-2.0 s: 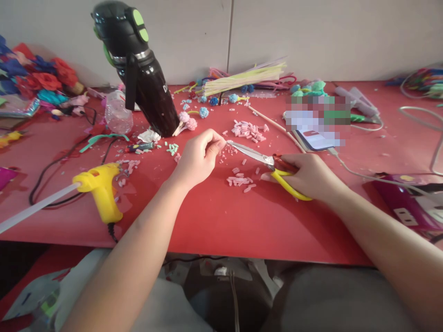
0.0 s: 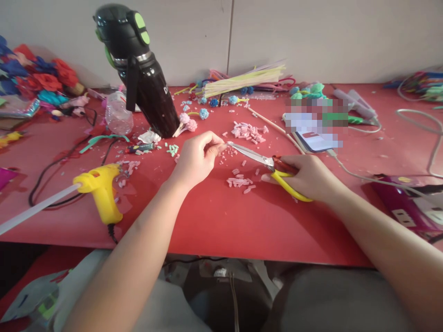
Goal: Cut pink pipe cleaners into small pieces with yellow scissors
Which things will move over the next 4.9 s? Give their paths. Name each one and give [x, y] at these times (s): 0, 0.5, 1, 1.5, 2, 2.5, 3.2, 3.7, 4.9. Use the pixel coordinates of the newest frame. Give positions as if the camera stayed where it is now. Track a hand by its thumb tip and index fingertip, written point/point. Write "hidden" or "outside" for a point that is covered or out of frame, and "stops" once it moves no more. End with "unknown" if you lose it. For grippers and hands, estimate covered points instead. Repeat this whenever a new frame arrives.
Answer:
yellow-handled scissors: [273, 164] [272, 165] [273, 165] [275, 165] [274, 163] [275, 165] [273, 163] [275, 161] [278, 156]
short pink pipe cleaner piece: [229, 144] [229, 144] [229, 145] [230, 144] [230, 143] [230, 144] [228, 145] [237, 165] hidden
left hand: [225, 144]/[219, 152] [224, 145]/[220, 151] [223, 145]/[219, 152] [223, 143]/[219, 150] [226, 140]/[221, 151] [220, 142]/[220, 152] [227, 141]/[220, 153] [239, 164]/[231, 172] [216, 136]/[216, 136]
right hand: [256, 176]/[294, 173] [256, 175]/[294, 172] [256, 177]/[294, 173] [258, 177]/[294, 173] [257, 174]/[294, 173] [257, 177]/[294, 174] [257, 174]/[295, 173] [259, 174]/[295, 171] [260, 161]/[295, 167]

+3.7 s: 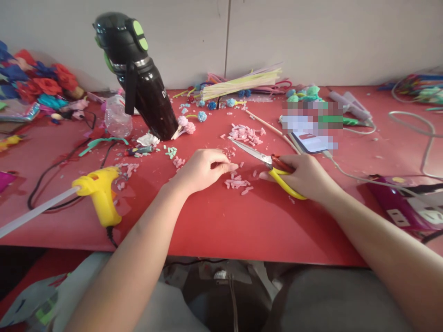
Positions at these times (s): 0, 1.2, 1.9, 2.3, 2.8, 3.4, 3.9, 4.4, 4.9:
short pink pipe cleaner piece: hidden [212, 136] [217, 140] [225, 142] stops
left hand: [236, 166]/[228, 174] [213, 138]/[213, 138] [222, 133]/[214, 155] [221, 136]/[216, 151] [216, 143]/[216, 153] [221, 139]/[215, 154] [222, 137]/[216, 153] [225, 137]/[216, 153] [228, 136]/[219, 149]
right hand: [255, 175]/[291, 173] [257, 162]/[291, 168] [255, 171]/[291, 171] [253, 173]/[292, 172] [252, 173]/[289, 172] [250, 171]/[291, 171] [253, 172]/[291, 173] stops

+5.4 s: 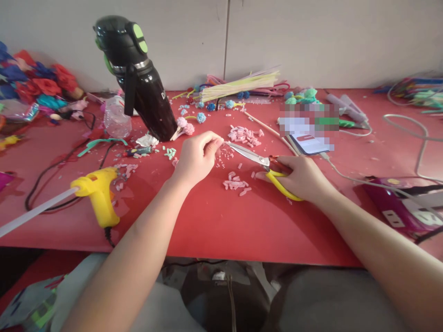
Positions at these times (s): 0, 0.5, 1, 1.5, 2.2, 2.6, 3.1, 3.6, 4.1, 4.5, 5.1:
left hand: [228, 137]/[219, 151] [227, 136]/[220, 150] [230, 136]/[220, 150] [230, 136]/[221, 150] [230, 135]/[224, 147] [230, 135]/[224, 147] [223, 131]/[211, 152] [223, 136]/[212, 153] stops

